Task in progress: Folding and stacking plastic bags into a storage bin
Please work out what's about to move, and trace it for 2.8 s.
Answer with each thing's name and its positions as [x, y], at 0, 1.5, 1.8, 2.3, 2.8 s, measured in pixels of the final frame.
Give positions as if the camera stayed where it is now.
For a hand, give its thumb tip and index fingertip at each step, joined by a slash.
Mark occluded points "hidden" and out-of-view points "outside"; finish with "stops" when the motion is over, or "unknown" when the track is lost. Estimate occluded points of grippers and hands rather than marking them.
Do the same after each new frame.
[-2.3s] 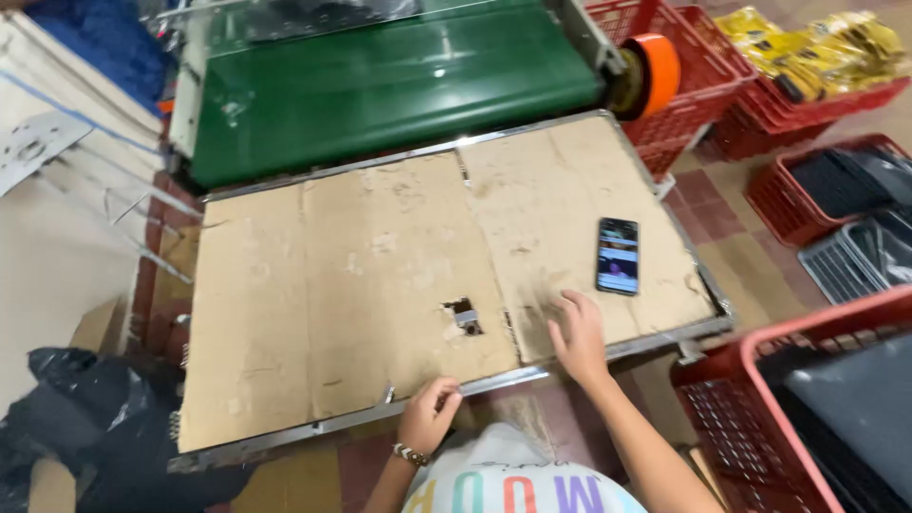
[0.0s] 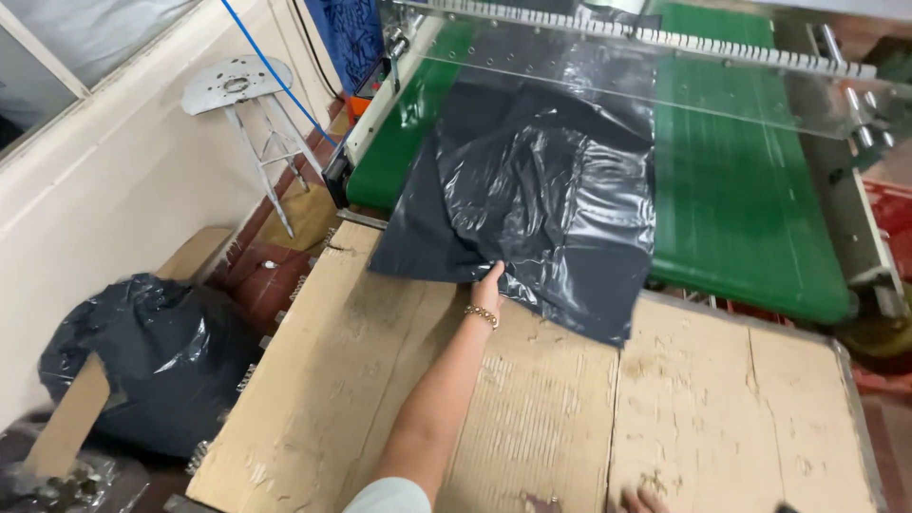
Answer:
black plastic bag bundle: [530, 192] [465, 382] [486, 368] [523, 329] [516, 317]
left hand: [502, 260]/[492, 269] [433, 324]/[435, 312] [437, 303]/[424, 284] [451, 301]/[458, 283] [457, 273]/[460, 267]

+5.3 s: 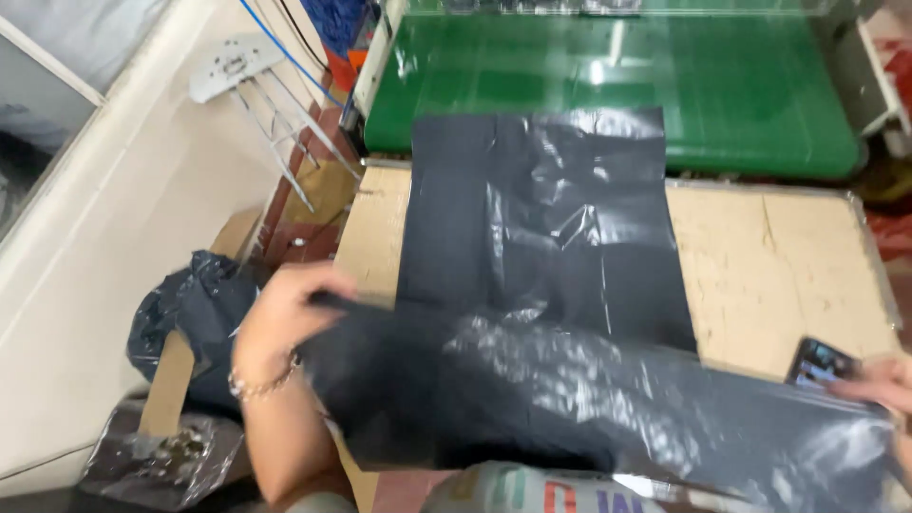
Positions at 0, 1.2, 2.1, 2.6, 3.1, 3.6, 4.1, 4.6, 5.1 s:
black plastic bag bundle: [549, 313] [544, 249] [539, 299] [531, 287] [542, 285] [546, 321] [533, 328] [533, 314] [535, 319]
left hand: [340, 317]/[352, 298] [399, 344]/[396, 341] [509, 356]/[495, 311] [534, 278]/[531, 250] [537, 258]/[538, 231] [454, 263]/[449, 239] [379, 253]/[382, 238] [414, 217]/[417, 214] [395, 346]/[400, 355]
right hand: [879, 419]/[837, 392] [699, 355]/[714, 337] [570, 368]/[577, 328] [610, 217]/[634, 191] [635, 191]/[650, 169] [665, 263]/[652, 261] [686, 266]/[670, 263] [652, 223]/[651, 218] [674, 377]/[670, 372]

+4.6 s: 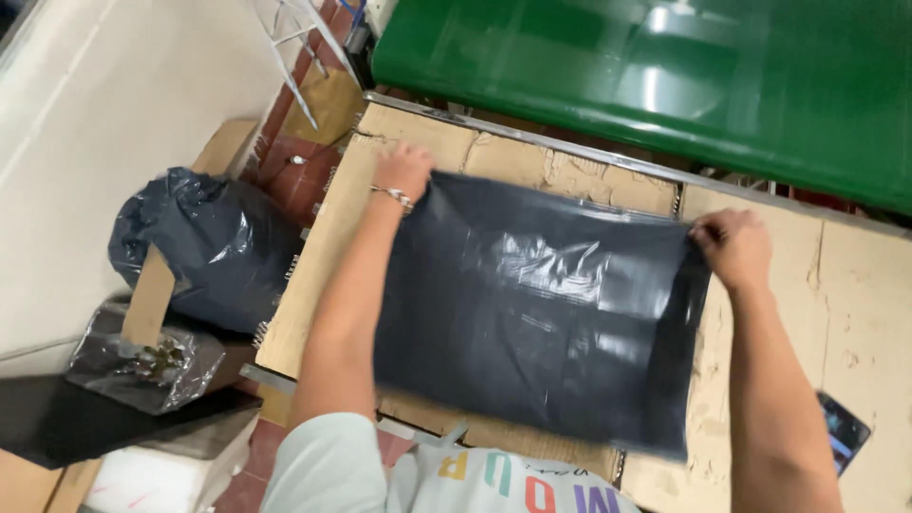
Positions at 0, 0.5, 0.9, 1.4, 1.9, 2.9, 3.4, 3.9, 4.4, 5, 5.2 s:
black plastic bag bundle: [539, 306] [541, 319] [539, 318] [551, 312] [551, 311] [576, 339] [579, 346] [591, 355] outside outside outside
left hand: [426, 174]/[429, 170] [383, 325]/[387, 335] [405, 345]/[407, 331] [450, 310]/[429, 268] [504, 289]/[482, 236] [488, 292]/[493, 317] [510, 317]/[500, 321] [579, 292]/[580, 272] outside outside outside
right hand: [696, 231]/[698, 224] [676, 405]/[673, 398] [657, 422]/[657, 396] [612, 354]/[650, 317] [586, 293]/[626, 258] [571, 390]/[558, 395] [582, 414]/[587, 415] [583, 429]/[592, 424] outside outside outside

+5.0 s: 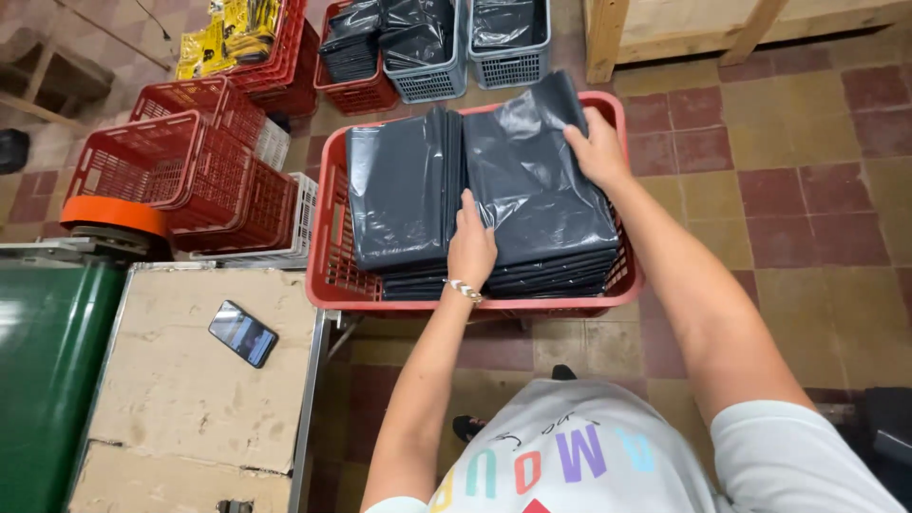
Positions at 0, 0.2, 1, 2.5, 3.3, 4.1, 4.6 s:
black plastic bag bundle: [534, 174] [534, 180] [542, 192] hidden hidden hidden hidden
left hand: [490, 232]/[465, 190] [543, 215]/[521, 187] [568, 240]/[541, 198] outside outside outside outside
right hand: [562, 126]/[570, 118] [566, 139]/[576, 120] [579, 156]/[589, 111] [210, 495]/[195, 496] [88, 472]/[139, 451] [240, 462]/[243, 438] [244, 439]/[255, 433]

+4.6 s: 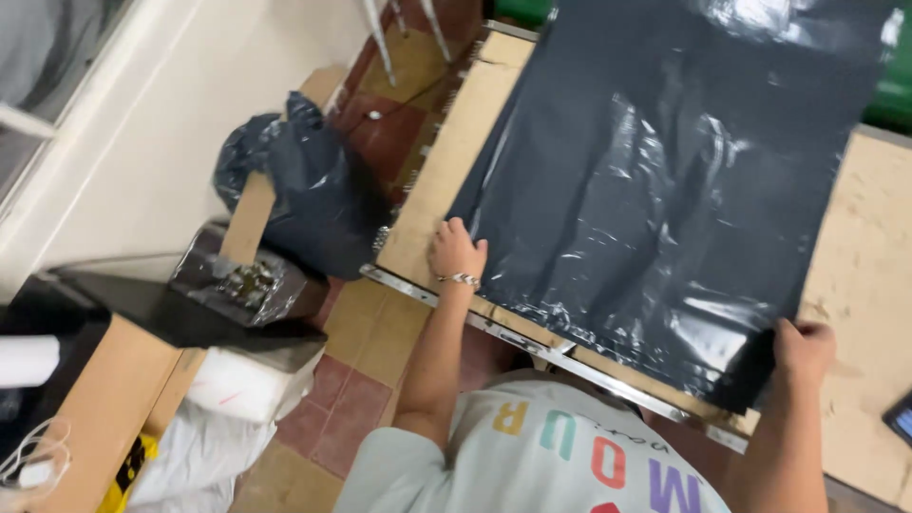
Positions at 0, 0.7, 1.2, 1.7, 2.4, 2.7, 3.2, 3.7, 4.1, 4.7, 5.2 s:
black plastic bag bundle: [663, 185] [675, 151] [730, 141] outside [772, 106] [744, 153] [694, 223] [701, 209] [700, 214] [687, 218] [716, 210]
left hand: [483, 242]/[461, 232] [474, 202]/[452, 208] [487, 219]/[485, 222] [458, 171]/[465, 146] [516, 167]/[509, 173] [493, 202]/[488, 208] [475, 278]/[460, 281] [482, 279]/[474, 280] [474, 283]/[466, 284] [523, 300]/[493, 269] [613, 268]/[617, 214]
right hand: [781, 322]/[782, 335] [741, 304]/[737, 314] [840, 321]/[836, 319] unknown

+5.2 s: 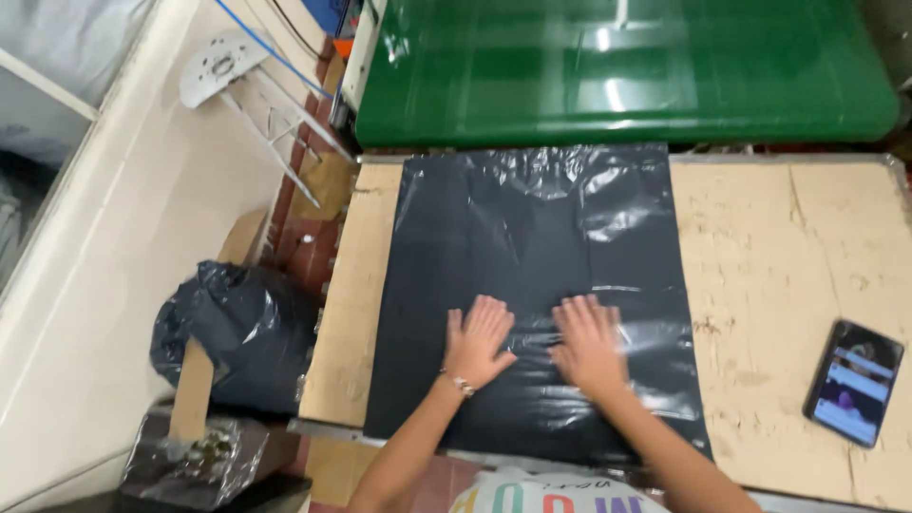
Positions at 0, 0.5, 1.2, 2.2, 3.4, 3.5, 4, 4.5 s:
black plastic bag bundle: [536, 302] [528, 279] [537, 281] [524, 327] [519, 316] [523, 316] [528, 326] [529, 330]
left hand: [508, 352]/[492, 304] [526, 264]/[523, 226] [495, 243]/[492, 207] [472, 229]/[464, 200] [363, 293]/[370, 299] [372, 327]/[377, 335] [514, 365]/[509, 329] [526, 317]/[522, 279]
right hand: [562, 347]/[566, 309] [588, 209]/[610, 181] [646, 175]/[661, 166] [581, 229]/[581, 202] [676, 311]/[681, 313] [667, 353]/[665, 352] [502, 371]/[511, 322] [513, 314]/[531, 273]

